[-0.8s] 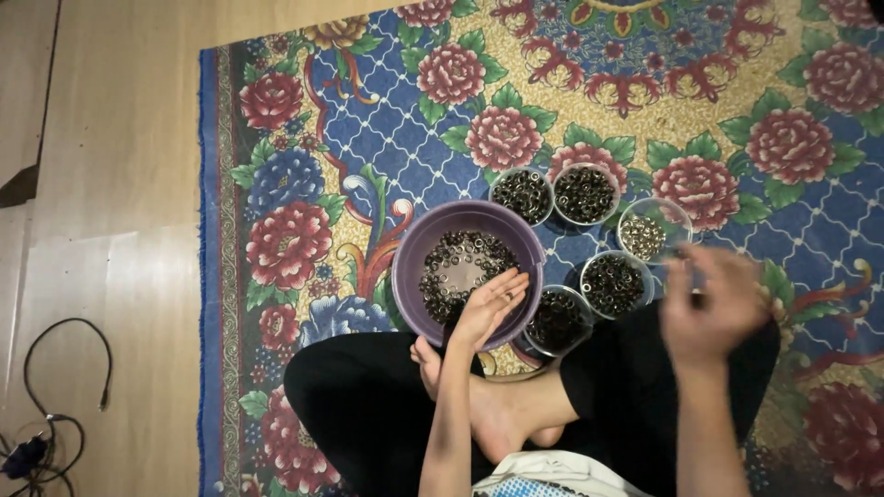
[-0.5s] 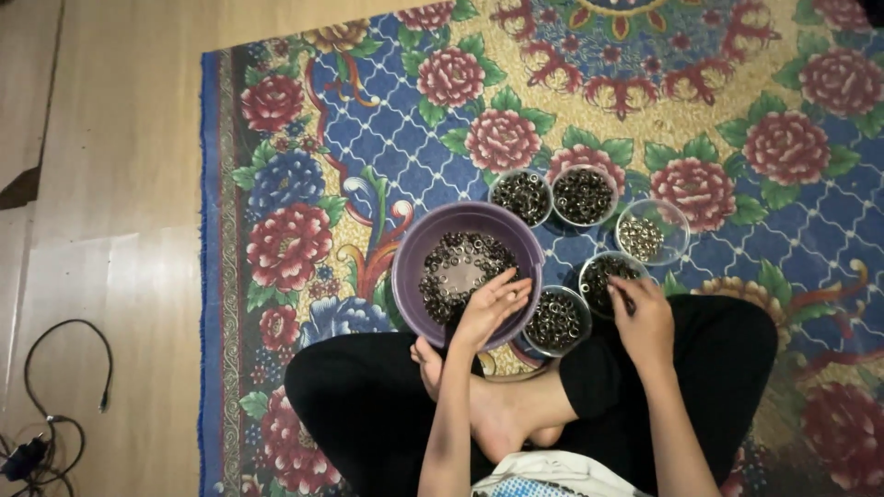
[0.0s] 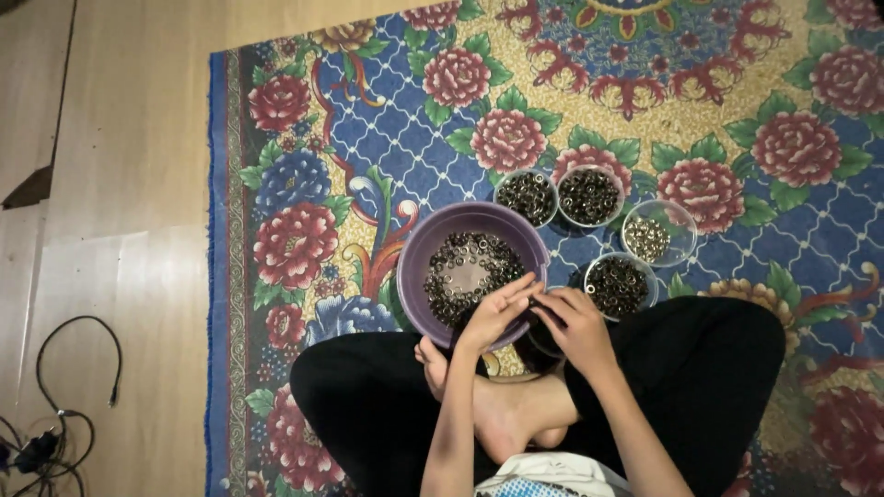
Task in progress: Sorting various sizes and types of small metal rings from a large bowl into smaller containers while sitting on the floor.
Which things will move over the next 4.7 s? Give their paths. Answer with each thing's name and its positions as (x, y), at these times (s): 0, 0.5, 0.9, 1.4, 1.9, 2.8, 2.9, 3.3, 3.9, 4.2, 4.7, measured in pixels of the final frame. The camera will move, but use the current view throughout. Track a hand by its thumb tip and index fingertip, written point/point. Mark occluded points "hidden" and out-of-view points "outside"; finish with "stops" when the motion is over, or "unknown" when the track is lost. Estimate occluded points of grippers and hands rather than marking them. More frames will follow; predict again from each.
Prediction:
small metal ring: hidden hidden hidden hidden hidden hidden hidden (512, 284) (512, 279) (518, 285) (531, 289)
left hand: (528, 300)/(533, 271) (505, 288)/(499, 268) (507, 304)/(496, 289) (494, 301)/(496, 297) (519, 294)/(508, 268) (509, 305)/(506, 295) (507, 301)/(505, 294) (512, 284)/(514, 281) (508, 283)/(514, 275) (512, 286)/(518, 276) (528, 294)/(527, 284)
right hand: (534, 309)/(532, 299) (614, 281)/(620, 272) (576, 269)/(573, 270) (621, 282)/(629, 281) (561, 316)/(562, 302) (624, 288)/(632, 277) (617, 286)/(623, 270) (550, 301)/(547, 289) (544, 292)/(542, 282) (540, 300)/(542, 287) (536, 290)/(531, 283)

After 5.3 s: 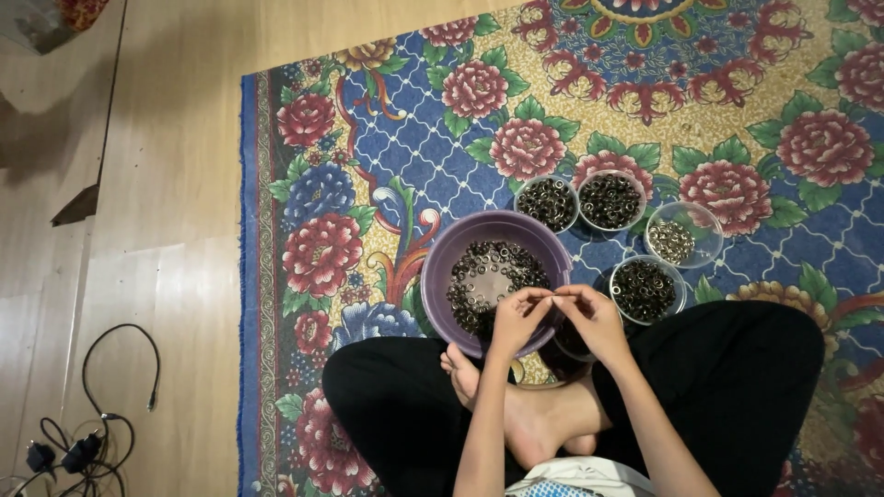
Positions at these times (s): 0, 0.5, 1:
left hand: (554, 299)/(553, 291) (534, 293)/(552, 306) (534, 291)/(532, 284)
right hand: (556, 301)/(555, 291) (559, 309)/(556, 286) (576, 302)/(570, 287)

